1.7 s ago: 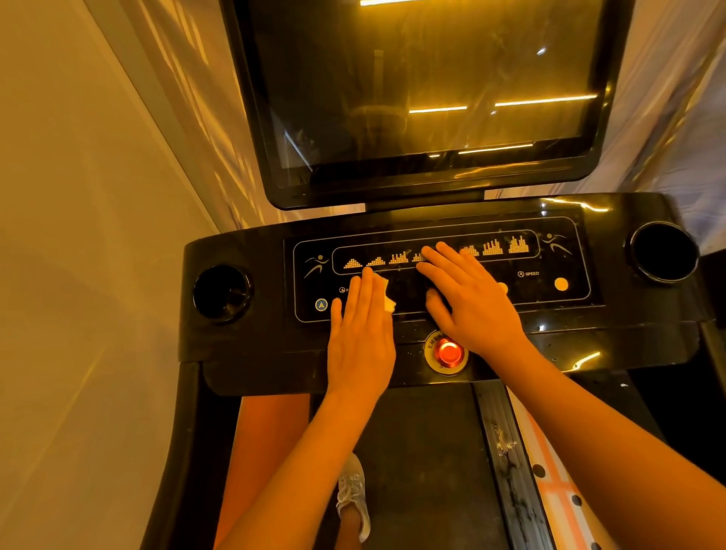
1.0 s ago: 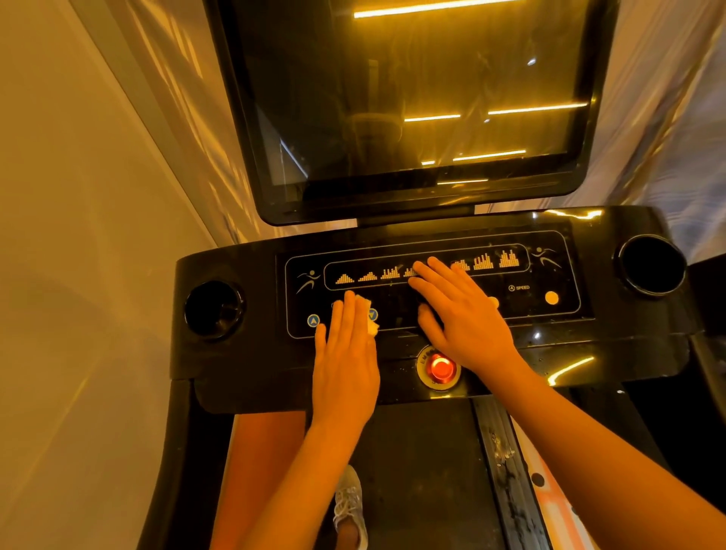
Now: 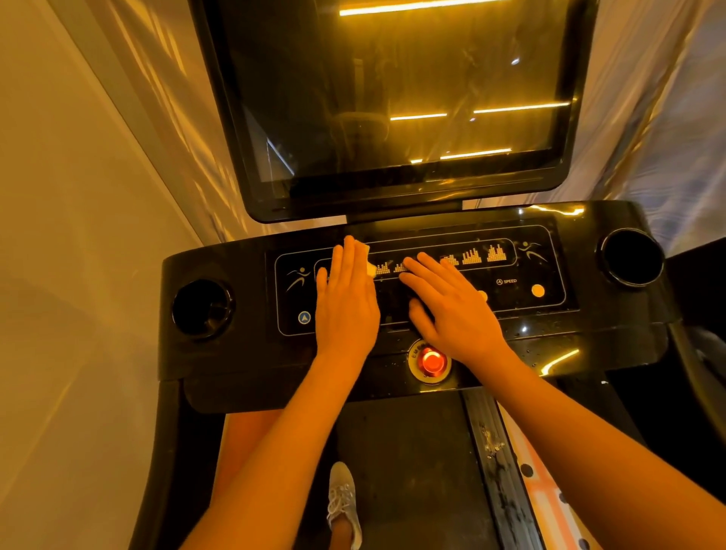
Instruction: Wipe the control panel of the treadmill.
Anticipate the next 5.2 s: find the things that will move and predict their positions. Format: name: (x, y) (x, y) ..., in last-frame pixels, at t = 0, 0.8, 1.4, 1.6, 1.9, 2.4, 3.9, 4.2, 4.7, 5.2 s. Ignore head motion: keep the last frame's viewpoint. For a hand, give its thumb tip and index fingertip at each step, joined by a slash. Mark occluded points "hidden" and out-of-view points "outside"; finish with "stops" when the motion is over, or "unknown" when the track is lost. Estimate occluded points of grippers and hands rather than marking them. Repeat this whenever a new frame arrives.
small yellow wiping cloth: (365, 261) (375, 362) (381, 366) (381, 343) (381, 371) (383, 371) (382, 274) (379, 259) (385, 276) (391, 308)
left hand: (365, 281)/(357, 241) (374, 386)/(365, 344) (381, 389)/(372, 349) (378, 362)/(368, 323) (378, 393)/(370, 354) (381, 399)/(372, 355) (381, 289)/(369, 253) (379, 276)/(369, 239) (384, 293)/(371, 259) (390, 328)/(381, 289)
right hand: (411, 300)/(402, 273) (411, 300)/(402, 272) (412, 300)/(403, 273) (411, 300)/(403, 274) (411, 301)/(403, 274) (524, 292)/(519, 263) (537, 295)/(532, 259) stops

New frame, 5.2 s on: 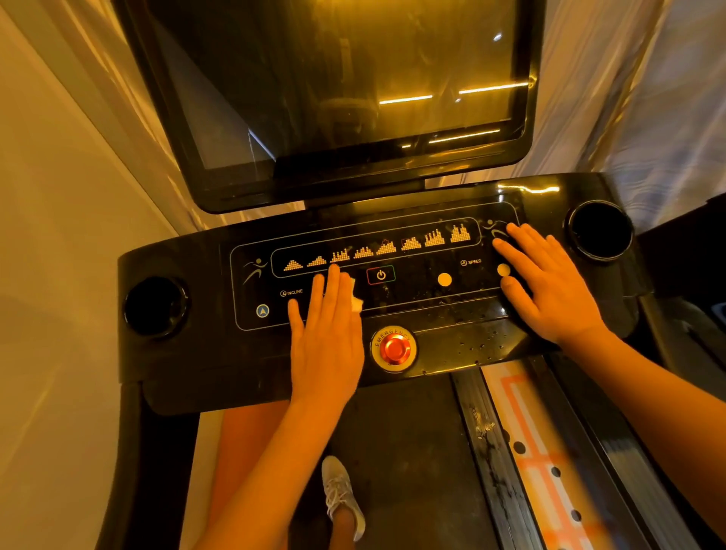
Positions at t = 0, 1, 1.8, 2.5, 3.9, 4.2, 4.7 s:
small yellow wiping cloth: (353, 296) (361, 241) (372, 265) (374, 226) (378, 240) (373, 223) (385, 280)
left hand: (352, 316)/(341, 276) (361, 258)/(349, 218) (372, 281)/(364, 238) (374, 241)/(362, 201) (374, 259)/(367, 207) (372, 241)/(370, 207) (378, 305)/(374, 254)

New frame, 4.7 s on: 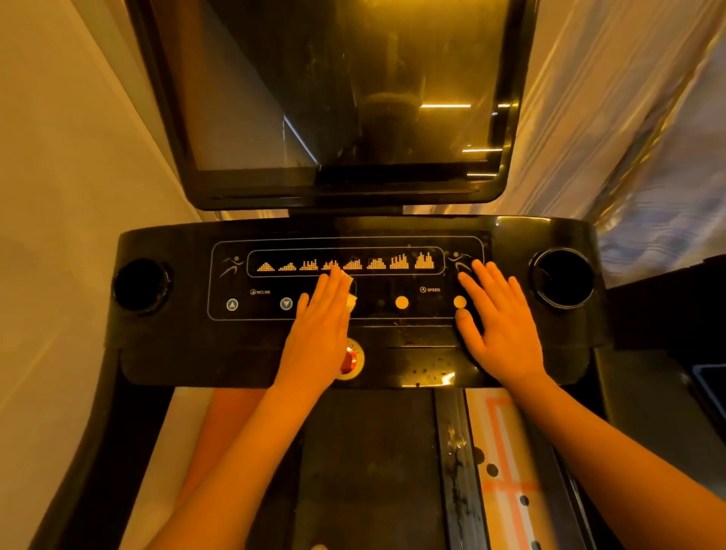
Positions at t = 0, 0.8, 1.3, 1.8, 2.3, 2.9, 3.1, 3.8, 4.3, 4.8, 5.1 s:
small yellow wiping cloth: (348, 294) (353, 287) (348, 281) (327, 307) (321, 336) (374, 338) (377, 329) (387, 294) (394, 278) (395, 278) (397, 256)
left hand: (339, 316)/(340, 269) (342, 298)/(346, 257) (341, 294)/(341, 251) (317, 323)/(322, 282) (312, 362)/(321, 319) (370, 355)/(371, 310) (383, 341)/(378, 295) (401, 314)/(381, 267) (403, 296)/(384, 252) (403, 295)/(385, 252) (405, 272)/(389, 231)

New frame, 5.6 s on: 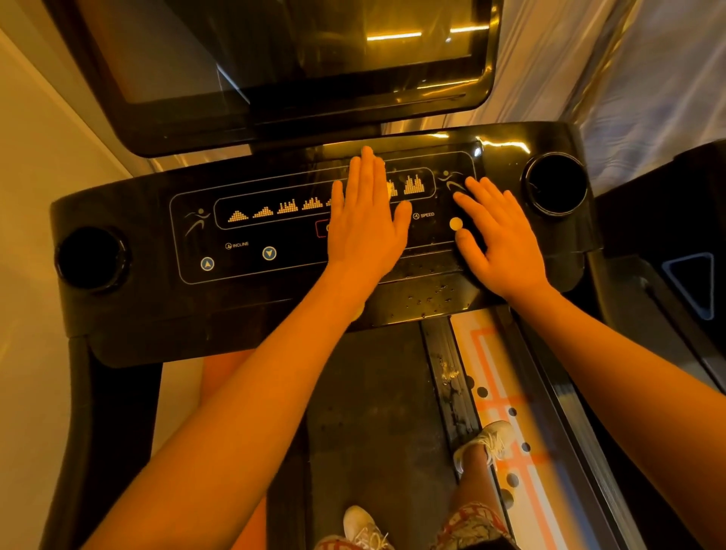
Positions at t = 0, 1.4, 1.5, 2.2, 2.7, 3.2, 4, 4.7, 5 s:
small yellow wiping cloth: (386, 187) (421, 282) (422, 280) (428, 263) (410, 175) (410, 164) (417, 204) (415, 264) (417, 245)
left hand: (402, 202)/(373, 158) (441, 299)/(403, 259) (447, 296)/(405, 256) (443, 275)/(409, 237) (419, 183)/(397, 144) (432, 186)/(406, 148) (448, 241)/(419, 203) (439, 309)/(413, 266) (447, 291)/(417, 248)

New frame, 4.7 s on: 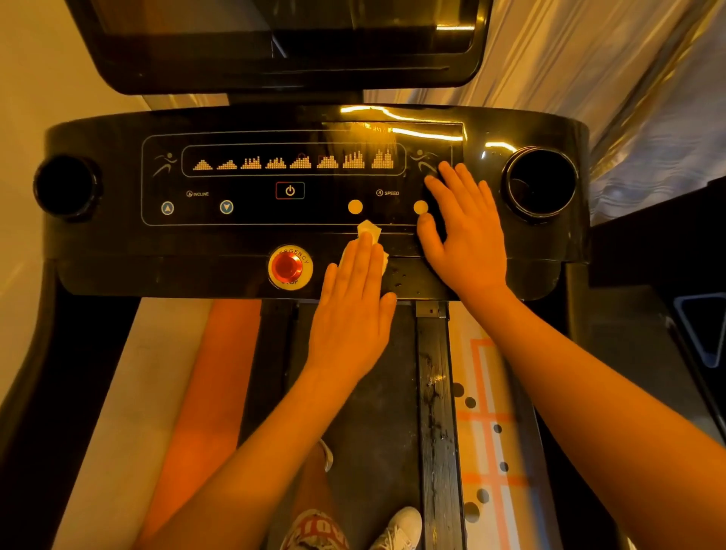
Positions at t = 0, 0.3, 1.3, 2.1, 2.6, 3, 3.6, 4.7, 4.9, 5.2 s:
small yellow wiping cloth: (369, 242) (375, 222) (394, 217) (389, 227) (377, 178) (372, 146) (379, 172) (398, 230) (396, 169) (401, 230)
left hand: (386, 292)/(367, 243) (398, 275)/(375, 226) (403, 261)/(394, 210) (325, 208)/(307, 166) (326, 221)/(310, 182) (318, 257)/(300, 207) (315, 256)/(313, 212) (314, 256)/(316, 218) stops
right hand: (427, 206)/(433, 174) (426, 206)/(432, 174) (425, 207)/(433, 174) (352, 286)/(370, 232) (348, 229)/(366, 182) (345, 190)/(362, 151) (350, 214)/(367, 172) (363, 275)/(384, 228) (363, 213)/(383, 173) (369, 277)/(388, 230)

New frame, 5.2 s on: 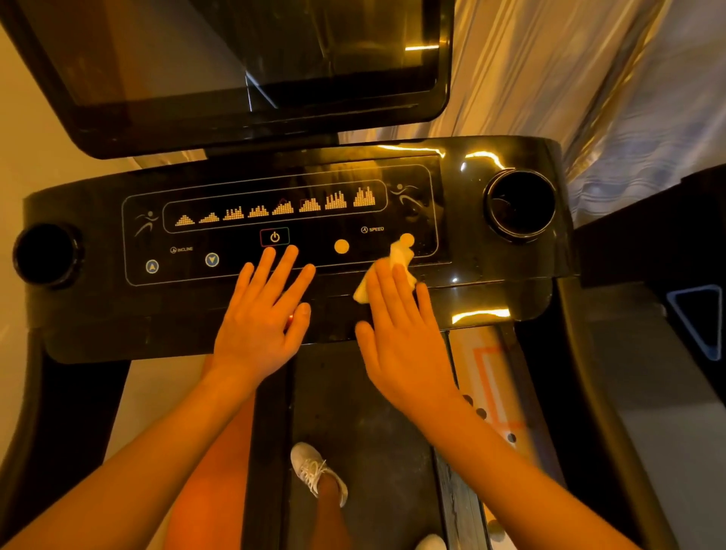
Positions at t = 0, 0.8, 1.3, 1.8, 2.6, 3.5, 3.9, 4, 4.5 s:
small yellow wiping cloth: (390, 265) (388, 246) (385, 179) (387, 161) (409, 202) (407, 192) (406, 210) (406, 206) (415, 245)
right hand: (363, 317)/(377, 266) (364, 290)/(373, 251) (351, 219)/(375, 179) (353, 201)/(375, 166) (376, 244)/(395, 202) (379, 231)/(393, 197) (380, 253)/(392, 216) (380, 246)/(391, 211) (378, 292)/(400, 245)

